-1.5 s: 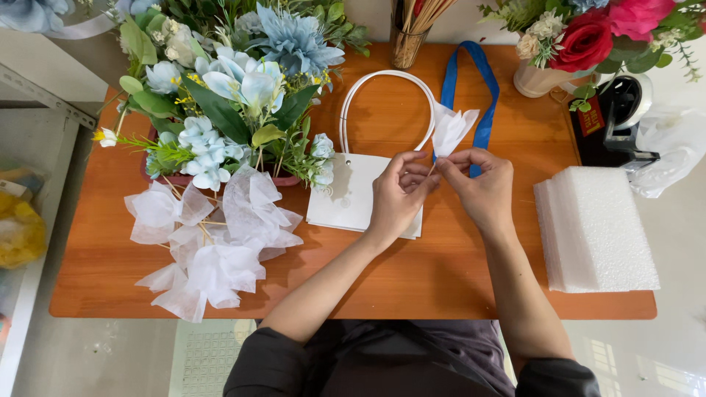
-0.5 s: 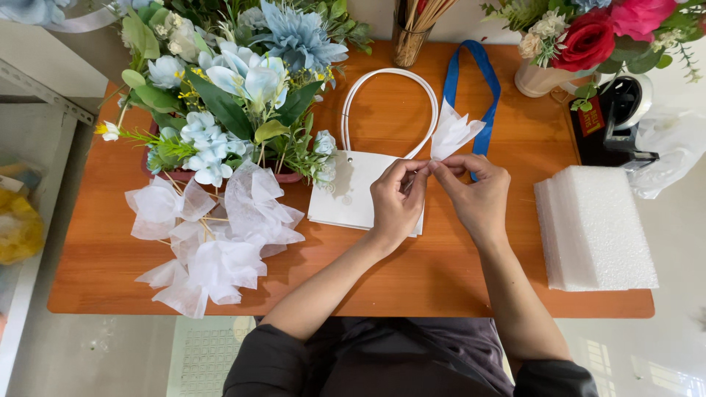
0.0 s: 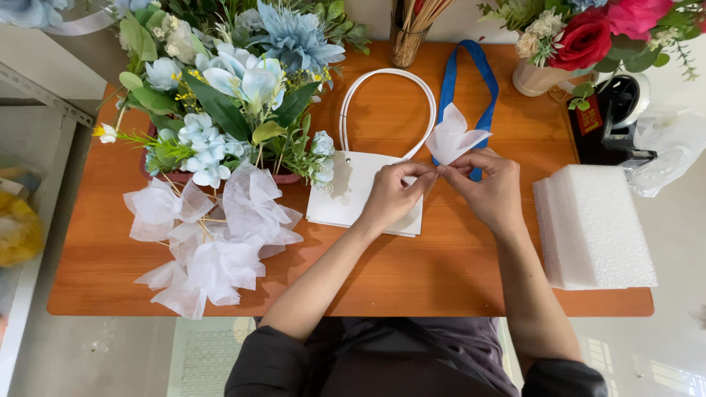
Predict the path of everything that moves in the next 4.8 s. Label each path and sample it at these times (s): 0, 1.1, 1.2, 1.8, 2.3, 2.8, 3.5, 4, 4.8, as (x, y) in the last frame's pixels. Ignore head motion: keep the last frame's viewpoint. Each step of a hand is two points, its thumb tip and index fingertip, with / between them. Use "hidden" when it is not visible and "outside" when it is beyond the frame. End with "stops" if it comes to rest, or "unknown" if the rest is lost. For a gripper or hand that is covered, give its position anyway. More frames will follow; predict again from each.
white tulle flower on a stick: (452, 139) (428, 187) (425, 188) (408, 170) (414, 186) (420, 193) (396, 164) (392, 162) (409, 183)
left hand: (433, 176)/(436, 167) (438, 211)/(436, 191) (443, 206)/(440, 195) (438, 192)/(427, 177) (436, 192)/(428, 183) (439, 199)/(432, 193) (426, 173)/(413, 161) (425, 166)/(407, 157) (432, 171)/(420, 180)
right hand: (440, 172)/(447, 171) (446, 212)/(450, 210) (447, 210)/(448, 205) (465, 197)/(460, 155) (442, 189)/(444, 188) (458, 183)/(453, 192) (428, 177)/(440, 156) (427, 174)/(429, 174) (429, 184)/(429, 186)

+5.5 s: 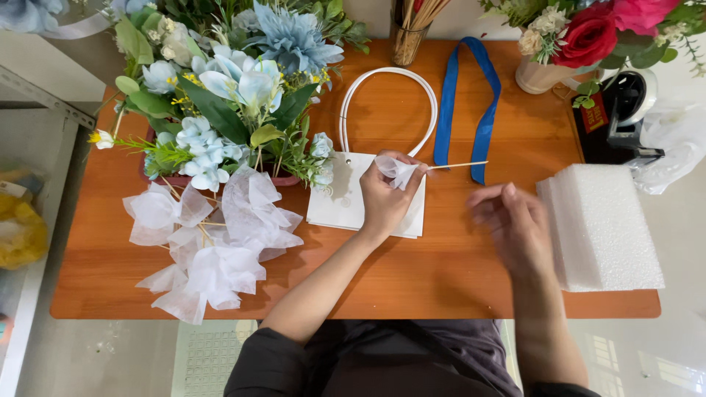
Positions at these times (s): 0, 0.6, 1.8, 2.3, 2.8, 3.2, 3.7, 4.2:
white tulle flower on a stick: (397, 171) (413, 180) (428, 180) (416, 187) (422, 183) (419, 196) (416, 192) (422, 188)
left hand: (427, 170)/(411, 171) (439, 182)/(428, 176) (446, 192)/(435, 164) (433, 187)/(436, 183) (445, 193)/(445, 181) (438, 200)/(441, 203) (438, 195)/(443, 194) (452, 204)/(450, 193)
right hand: (498, 188)/(476, 190) (445, 184)/(447, 186) (443, 196)/(447, 193) (438, 191)/(442, 187) (442, 199)/(448, 193) (439, 207)/(439, 210) (441, 201)/(446, 198) (440, 205)/(443, 203)

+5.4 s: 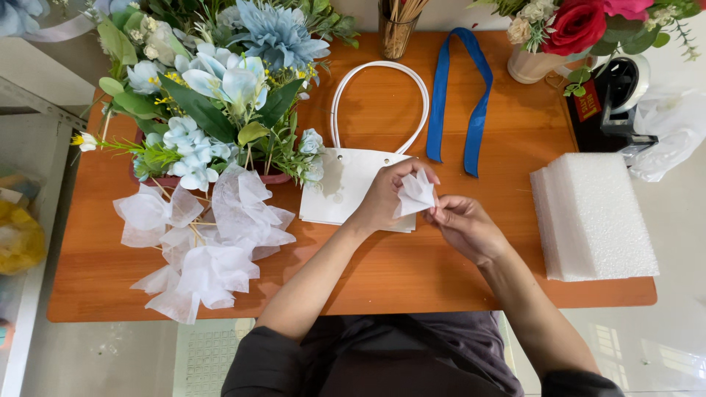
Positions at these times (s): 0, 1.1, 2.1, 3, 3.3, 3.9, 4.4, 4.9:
white tulle flower on a stick: (416, 194) (478, 165) (466, 154) (441, 173) (441, 176) (377, 153) (139, 226) (177, 257)
left hand: (439, 205)/(438, 182) (439, 182)/(440, 185) (433, 174)/(443, 173) (418, 176)/(423, 181) (420, 174)/(433, 172) (373, 226)/(363, 202) (181, 396)/(187, 389) (168, 392)/(173, 383)
right hand: (431, 211)/(431, 213) (434, 183)/(449, 180) (462, 173)/(468, 176) (475, 162)/(504, 133) (457, 177)/(472, 139) (373, 173)/(382, 167) (168, 224)/(157, 228) (264, 207)/(261, 200)

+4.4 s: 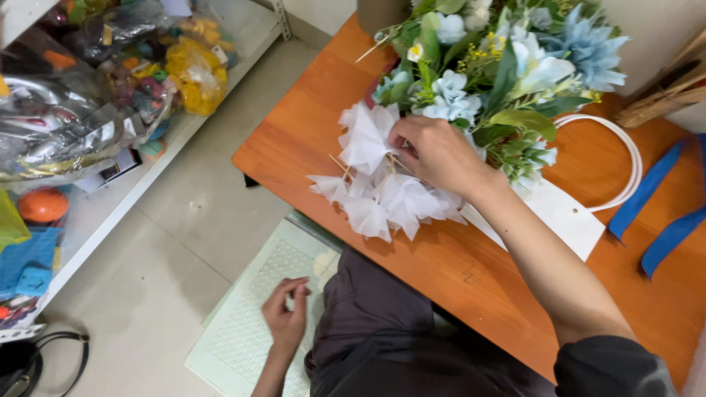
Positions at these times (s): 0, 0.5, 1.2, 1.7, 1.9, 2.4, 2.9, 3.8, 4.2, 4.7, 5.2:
white tulle flower on a stick: (370, 138) (374, 178) stops
white paper gift bag with loop handles: (546, 221) (546, 221) (526, 224) (646, 268) (641, 262) (639, 271) (606, 255) (619, 225) (625, 223) (652, 226) (641, 233)
left hand: (303, 284)/(309, 282) (286, 273)/(292, 269) (510, 311)/(517, 314) (658, 256)/(656, 220) (624, 240)/(603, 211) (575, 252)/(584, 240) (564, 266)/(561, 246) (609, 253)/(591, 208) (628, 255)/(576, 222) (617, 220)/(620, 209) (599, 209)/(593, 208)
right hand: (405, 149)/(396, 148) (515, 185)/(520, 177) (586, 237)/(610, 223) (641, 307)/(658, 305) (642, 311)/(654, 308) (693, 308)/(674, 295) (611, 286)/(639, 276) (593, 255)/(575, 239) (599, 265)/(564, 230) (679, 232)/(637, 217) outside

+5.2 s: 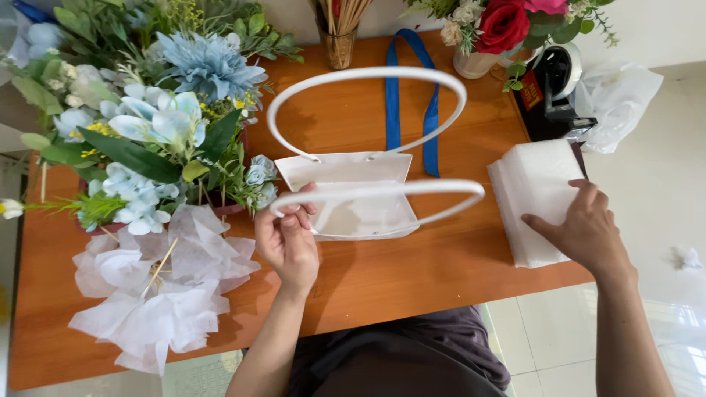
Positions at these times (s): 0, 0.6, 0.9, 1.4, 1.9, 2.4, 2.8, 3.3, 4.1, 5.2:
white paper gift bag with loop handles: (351, 196) (354, 205) (343, 213) (339, 203) (356, 190) (348, 184) (341, 183) (348, 175) (346, 163) (366, 164)
white foam block: (548, 198) (533, 189) (414, 173) (367, 194) (392, 181) (362, 174) (354, 173) (347, 173) (341, 159) (361, 165)
left hand: (287, 219)/(294, 213) (286, 208)/(300, 211) (287, 207)/(303, 207) (320, 217)/(312, 218) (318, 210)/(316, 223) (318, 221)/(325, 221) (310, 221)/(318, 222) (377, 229)/(358, 212) (414, 218)/(408, 209) (365, 210)/(350, 191)
right hand: (525, 218)/(572, 187) (615, 224)/(544, 192) (428, 189)/(395, 163) (372, 221)/(348, 163) (401, 210)/(380, 143) (384, 214)/(352, 150) (369, 210)/(344, 147) (351, 204)/(331, 142) (330, 192)/(336, 128) (368, 210)/(338, 168)

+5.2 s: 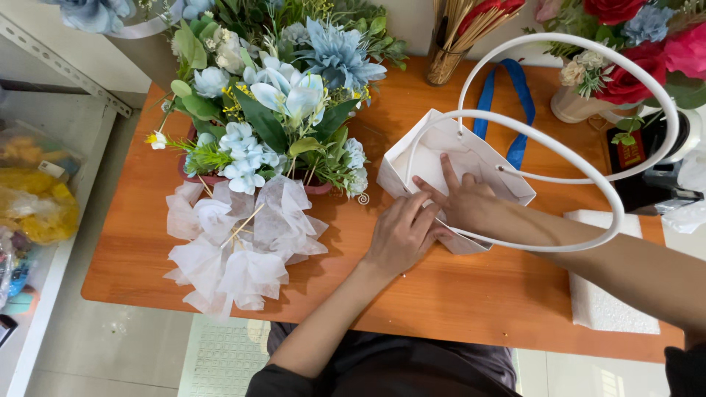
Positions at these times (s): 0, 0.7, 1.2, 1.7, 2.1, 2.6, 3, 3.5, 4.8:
white paper gift bag with loop handles: (455, 182) (458, 183) (461, 201) (456, 214) (458, 223) (458, 218) (469, 215) (470, 211) (445, 173)
white foam block: (447, 182) (458, 198) (458, 198) (458, 198) hidden hidden hidden hidden hidden
white foam block: (612, 273) (612, 273) (658, 303) (532, 245) (490, 233) (460, 217) (465, 216) (471, 216) (471, 216)
left hand: (450, 225)/(438, 203) (440, 216)/(434, 216) (439, 236)/(431, 238) (441, 252)/(433, 253) (436, 251)/(434, 260) (449, 262)/(439, 255) (455, 256)/(445, 251) (456, 258)/(454, 230) (327, 313)/(332, 303)
right hand: (439, 226)/(418, 179) (626, 266)/(648, 245) (683, 343)/(655, 282) (559, 257)/(514, 220) (496, 250)/(505, 201) (442, 255)/(459, 198) (449, 253)/(452, 201) (514, 253)/(492, 248) (484, 251)/(490, 252)

